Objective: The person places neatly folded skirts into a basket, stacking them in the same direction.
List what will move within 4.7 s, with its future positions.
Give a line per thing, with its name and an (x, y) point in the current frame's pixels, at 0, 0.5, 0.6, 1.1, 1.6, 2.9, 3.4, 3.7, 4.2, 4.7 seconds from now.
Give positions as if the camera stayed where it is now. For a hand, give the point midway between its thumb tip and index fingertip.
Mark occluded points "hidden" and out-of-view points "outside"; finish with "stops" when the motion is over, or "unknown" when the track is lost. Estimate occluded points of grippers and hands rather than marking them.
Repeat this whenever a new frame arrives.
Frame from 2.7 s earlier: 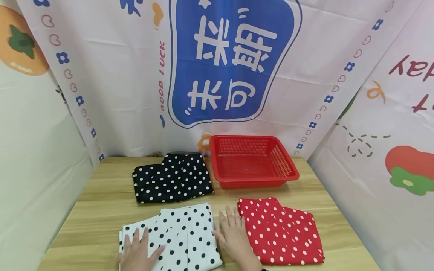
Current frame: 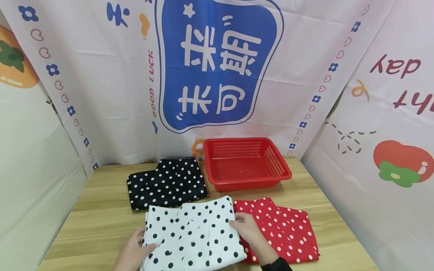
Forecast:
white skirt with black polka dots: (194, 235) (208, 231) (209, 230) (224, 220) (233, 213) (239, 177) (240, 170) (239, 168) (242, 160) (241, 157)
left hand: (147, 234) (162, 224) (163, 223) (180, 210) (189, 202) (198, 171) (202, 165) (203, 162) (208, 157) (210, 159)
right hand: (225, 217) (241, 213) (243, 213) (257, 206) (265, 202) (265, 169) (264, 162) (263, 159) (265, 152) (263, 152)

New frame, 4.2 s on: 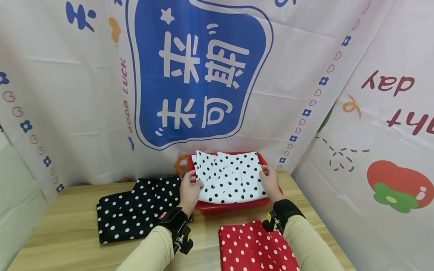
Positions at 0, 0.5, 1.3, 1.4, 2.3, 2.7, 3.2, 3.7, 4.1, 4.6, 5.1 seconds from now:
white skirt with black polka dots: (230, 178) (229, 175) (229, 181) (229, 182) (229, 187) (226, 188) stops
left hand: (192, 176) (194, 178) (202, 179) (202, 177) (206, 177) (197, 181) (179, 197) (175, 201) (153, 207) (138, 221) (131, 229)
right hand: (255, 169) (252, 168) (245, 176) (245, 177) (244, 176) (242, 179) (239, 186) (236, 190) (220, 192) (195, 202) (171, 218)

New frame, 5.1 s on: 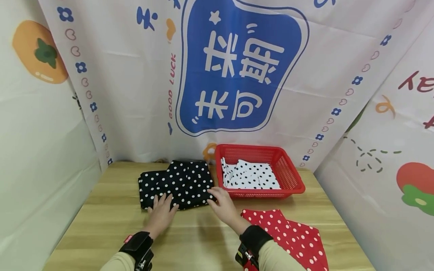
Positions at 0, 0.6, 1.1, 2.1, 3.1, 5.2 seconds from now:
black skirt with white polka dots: (178, 186) (177, 186) (177, 186) (177, 188) (176, 205) (182, 229)
right hand: (202, 195) (199, 198) (198, 196) (199, 196) (209, 206) (213, 219)

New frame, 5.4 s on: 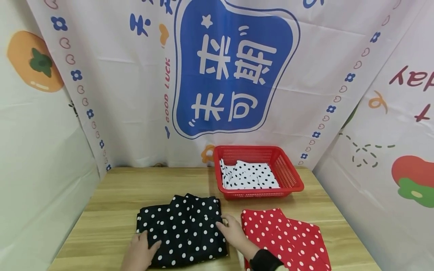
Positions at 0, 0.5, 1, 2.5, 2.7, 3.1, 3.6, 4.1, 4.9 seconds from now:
black skirt with white polka dots: (182, 231) (182, 232) (183, 231) (181, 215) (188, 211) (206, 206) (225, 203) (240, 201) (255, 196)
right hand: (212, 218) (215, 217) (210, 217) (214, 195) (220, 192) (236, 189) (255, 188) (271, 188) (283, 186)

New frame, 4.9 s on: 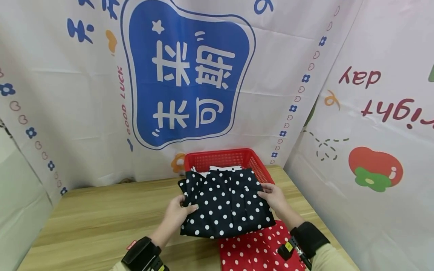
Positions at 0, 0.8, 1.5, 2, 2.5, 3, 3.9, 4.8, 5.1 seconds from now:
black skirt with white polka dots: (226, 202) (229, 196) (228, 192) (226, 186) (227, 183) (226, 177) (223, 167) (226, 172) (224, 174)
left hand: (188, 204) (193, 197) (193, 194) (193, 189) (193, 186) (194, 181) (193, 172) (197, 172) (197, 177)
right hand: (253, 189) (255, 183) (253, 178) (251, 174) (250, 170) (249, 164) (247, 156) (247, 164) (245, 167)

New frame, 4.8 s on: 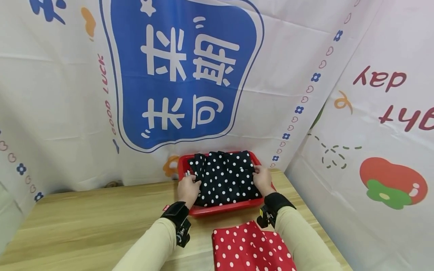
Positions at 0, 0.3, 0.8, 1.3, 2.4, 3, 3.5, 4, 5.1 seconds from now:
red skirt with white polka dots: (254, 253) (254, 253) (254, 253) (254, 253) (254, 253) (254, 253) (254, 253) (259, 256) (238, 258)
left hand: (192, 179) (192, 184) (193, 183) (181, 195) (180, 233) (165, 254) (151, 263) outside outside
right hand: (248, 170) (246, 173) (242, 176) (249, 182) (236, 220) (232, 239) (235, 251) (235, 262) (213, 267)

